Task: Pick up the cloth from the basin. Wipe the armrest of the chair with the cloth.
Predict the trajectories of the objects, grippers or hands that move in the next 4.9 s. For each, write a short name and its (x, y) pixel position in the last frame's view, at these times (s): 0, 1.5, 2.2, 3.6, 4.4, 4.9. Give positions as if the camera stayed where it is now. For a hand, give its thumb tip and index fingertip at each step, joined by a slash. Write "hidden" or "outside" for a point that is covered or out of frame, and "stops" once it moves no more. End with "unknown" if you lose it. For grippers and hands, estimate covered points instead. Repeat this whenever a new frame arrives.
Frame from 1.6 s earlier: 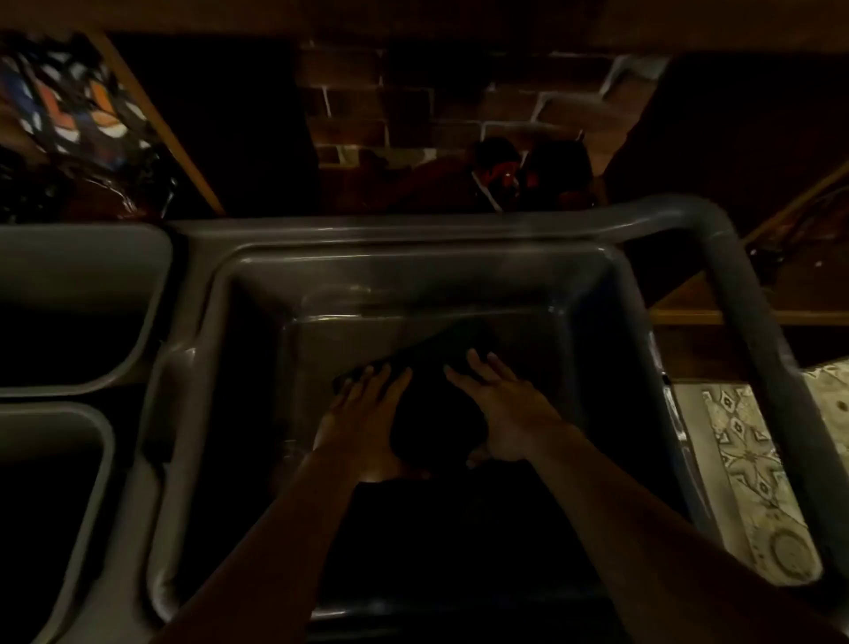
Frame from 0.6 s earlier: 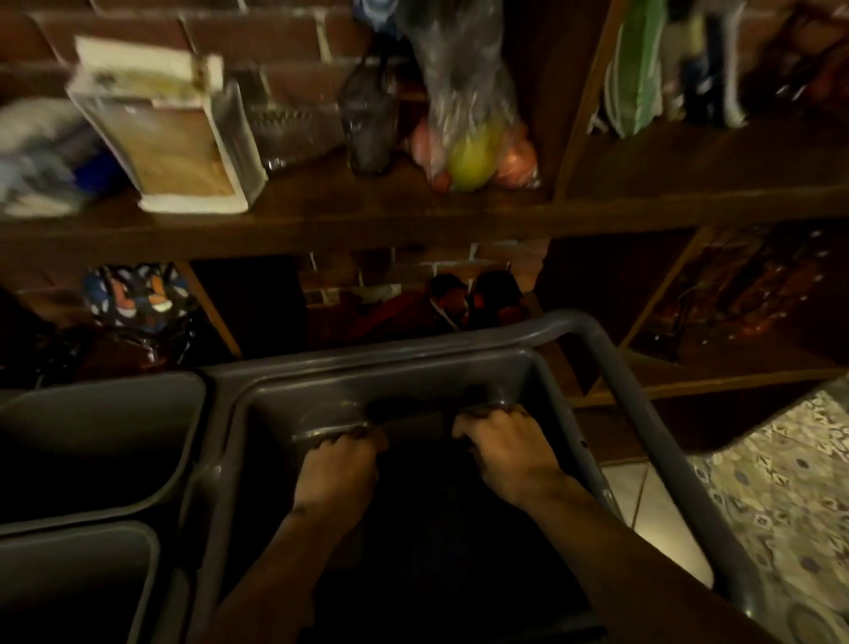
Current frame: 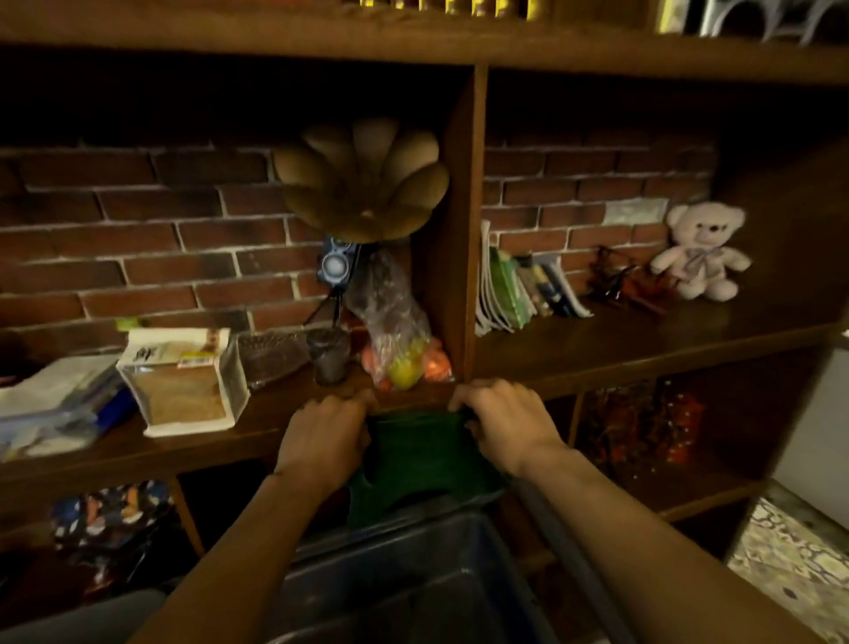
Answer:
green cloth: (418, 461) outside outside outside outside outside
left hand: (364, 426)/(376, 408) outside outside outside outside outside

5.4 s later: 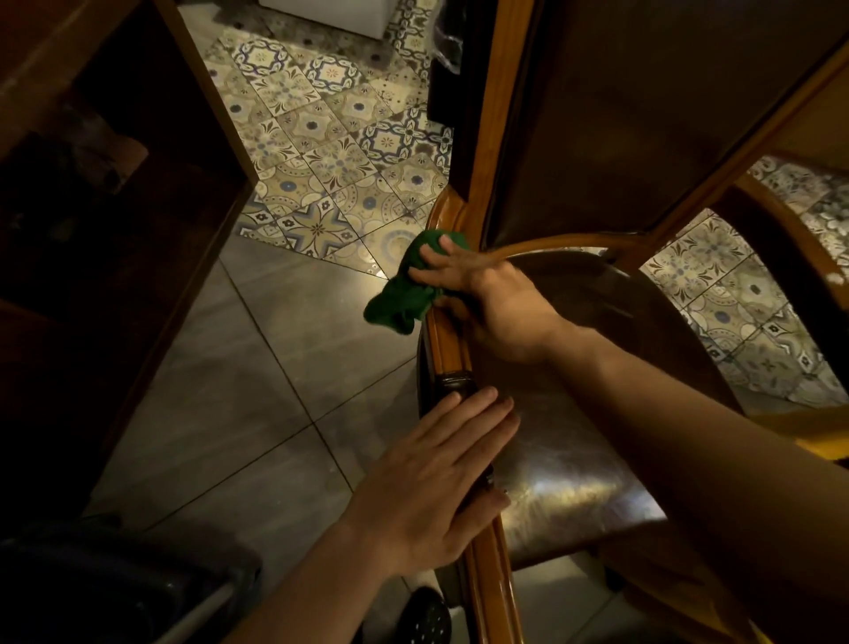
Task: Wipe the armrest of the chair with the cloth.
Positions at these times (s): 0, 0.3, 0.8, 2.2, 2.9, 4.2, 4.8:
green cloth: (415, 283) (425, 355) (473, 441) outside outside outside outside
left hand: (510, 484)/(513, 411) (519, 497)/(518, 413) (489, 462)/(468, 351) outside (833, 266)/(837, 249) (831, 227)/(842, 203) (824, 218)/(838, 203)
right hand: (447, 299)/(416, 266) (469, 364)/(422, 332) (480, 414)/(448, 393) outside outside outside (831, 247)/(841, 218)

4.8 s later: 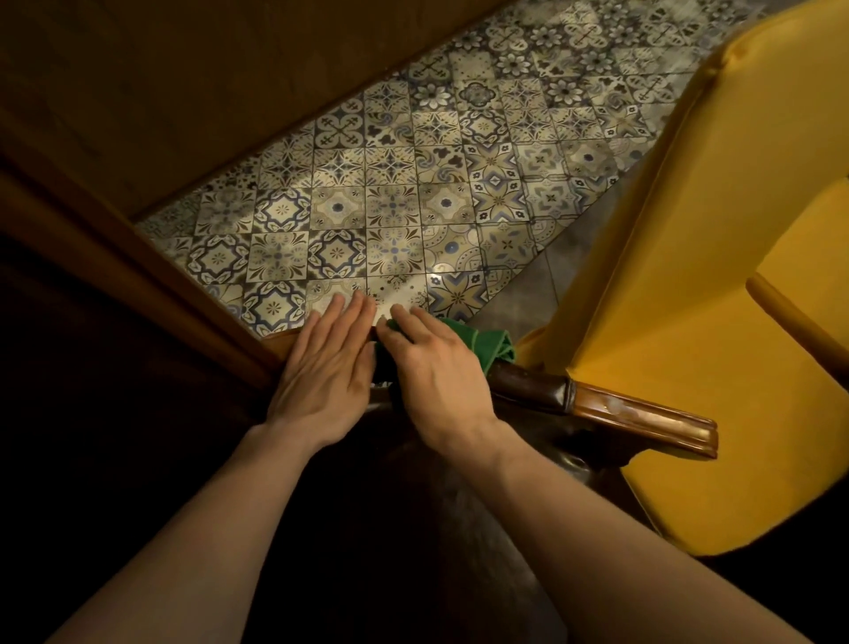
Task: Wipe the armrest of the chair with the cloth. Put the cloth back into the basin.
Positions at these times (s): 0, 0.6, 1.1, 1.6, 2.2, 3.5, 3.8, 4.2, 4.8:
green cloth: (458, 348) (634, 361) (689, 426) (671, 434) (669, 420) hidden hidden hidden hidden
left hand: (366, 342)/(367, 291) (530, 388)/(520, 312) (567, 439)/(569, 359) (563, 442)/(569, 360) (544, 441)/(564, 354) unknown
right hand: (399, 355)/(380, 314) (658, 358)/(646, 306) (616, 450)/(606, 386) (658, 485)/(669, 408) (593, 444)/(581, 386) unknown

